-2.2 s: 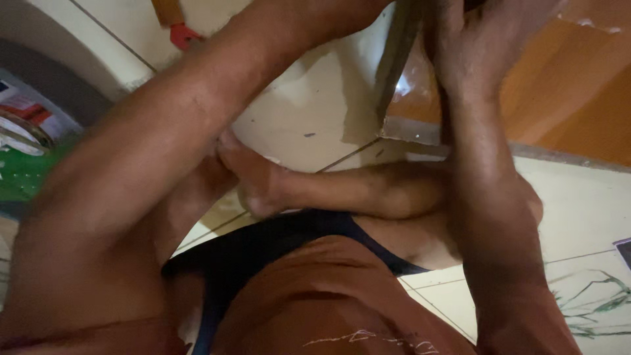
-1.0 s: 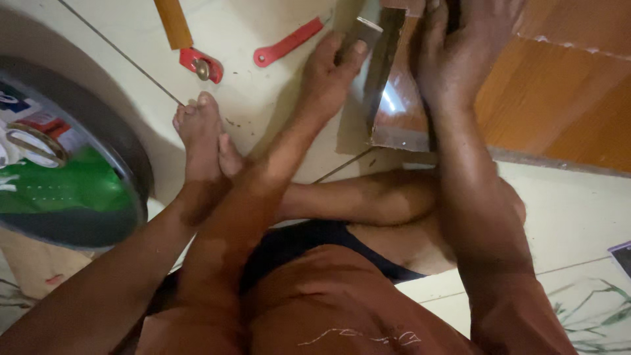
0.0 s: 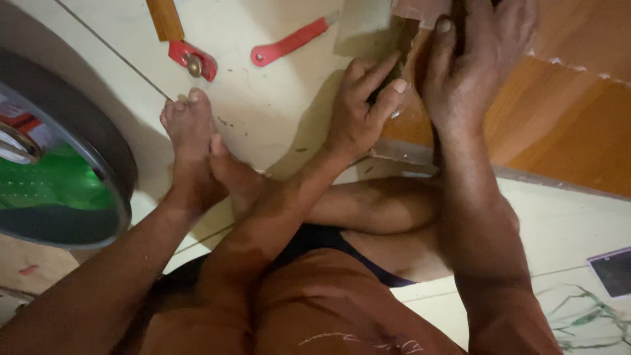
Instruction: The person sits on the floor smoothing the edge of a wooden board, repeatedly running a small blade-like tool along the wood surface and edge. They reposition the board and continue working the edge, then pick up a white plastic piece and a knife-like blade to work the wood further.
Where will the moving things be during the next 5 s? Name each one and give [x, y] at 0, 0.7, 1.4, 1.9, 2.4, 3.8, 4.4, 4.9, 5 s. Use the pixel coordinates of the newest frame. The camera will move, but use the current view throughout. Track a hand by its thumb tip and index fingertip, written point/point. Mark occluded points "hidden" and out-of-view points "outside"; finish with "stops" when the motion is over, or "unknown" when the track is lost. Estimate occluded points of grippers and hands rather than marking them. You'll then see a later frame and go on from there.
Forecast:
dark metal plane blade: [386, 80] [383, 74] [399, 48] [404, 47] [396, 42] [392, 40] [396, 41] [392, 37] [397, 36]
left hand: [402, 85]/[394, 57] [402, 77]/[390, 43] [421, 48]/[401, 25] [421, 58]/[409, 28] [411, 33]/[405, 42] [408, 32]/[405, 23] [409, 41]/[398, 20] [405, 36]/[403, 30] [407, 38]/[401, 18]
right hand: [453, 22]/outside [441, 15]/outside [452, 19]/outside [441, 34]/outside [432, 30]/outside [442, 25]/outside [443, 33]/[446, 0] [439, 31]/outside [438, 22]/outside

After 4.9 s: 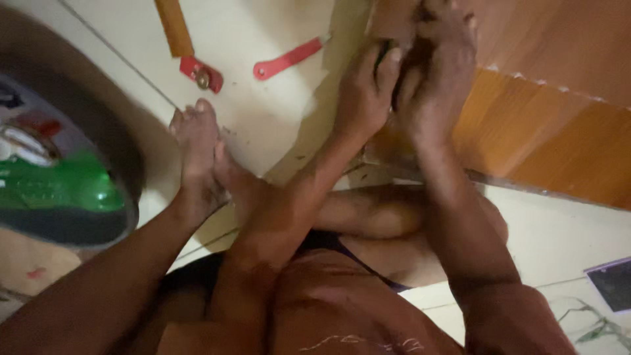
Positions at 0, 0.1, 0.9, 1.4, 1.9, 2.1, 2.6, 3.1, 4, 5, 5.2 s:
dark metal plane blade: [384, 56] [387, 55] [382, 56] [367, 62] [352, 67] hidden hidden hidden hidden hidden hidden
left hand: [394, 55]/[393, 50] [395, 57]/[391, 39] [389, 60]/[385, 43] [390, 55]/[390, 50] [367, 62]/[351, 40] [369, 50]/[362, 39] [376, 46]/[378, 50] [373, 47]/[377, 47] [377, 48]/[380, 54] [375, 56]/[382, 52] [365, 52]/[372, 47]
right hand: [424, 51]/[428, 16] [423, 43]/[428, 13] [426, 45]/[424, 24] [418, 54]/[417, 33] [435, 55]/[439, 21] [434, 53]/[436, 23] [431, 57]/[432, 24] [432, 60]/[432, 27] [431, 61]/[431, 33] [433, 63]/[436, 32] [436, 51]/[440, 23]

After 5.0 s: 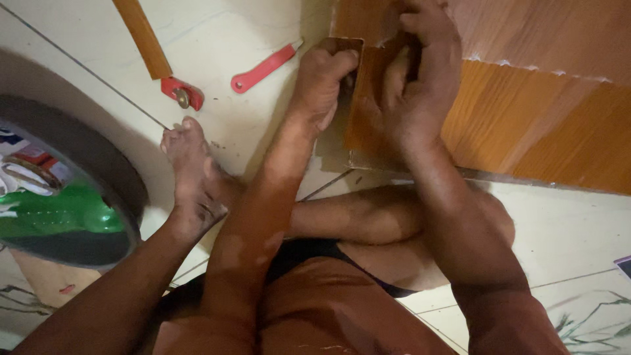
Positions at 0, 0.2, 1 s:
red utility knife: [266, 67] [266, 67] [274, 49]
left hand: [356, 53]/[365, 47] [345, 50]/[352, 43] [276, 88]/[265, 58]
right hand: [415, 55]/[412, 22] [416, 42]/[414, 12] [353, 59]/outside

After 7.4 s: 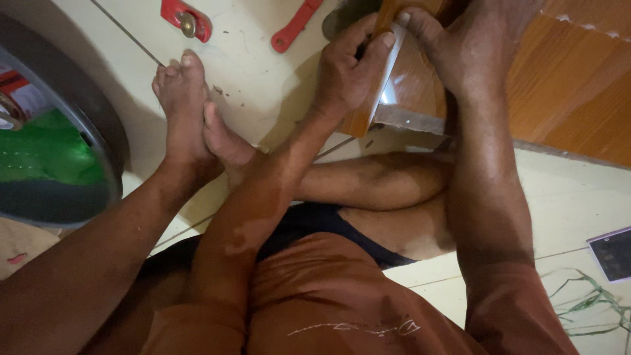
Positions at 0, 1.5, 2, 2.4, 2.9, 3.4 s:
left hand: [388, 38]/[389, 15] [394, 58]/[386, 45] [394, 58]/[384, 46] [393, 58]/[386, 50] [393, 55]/[389, 50] [390, 54]/[387, 48]
right hand: [407, 25]/outside [405, 36]/outside [401, 31]/outside [402, 37]/outside [400, 31]/outside [400, 32]/outside

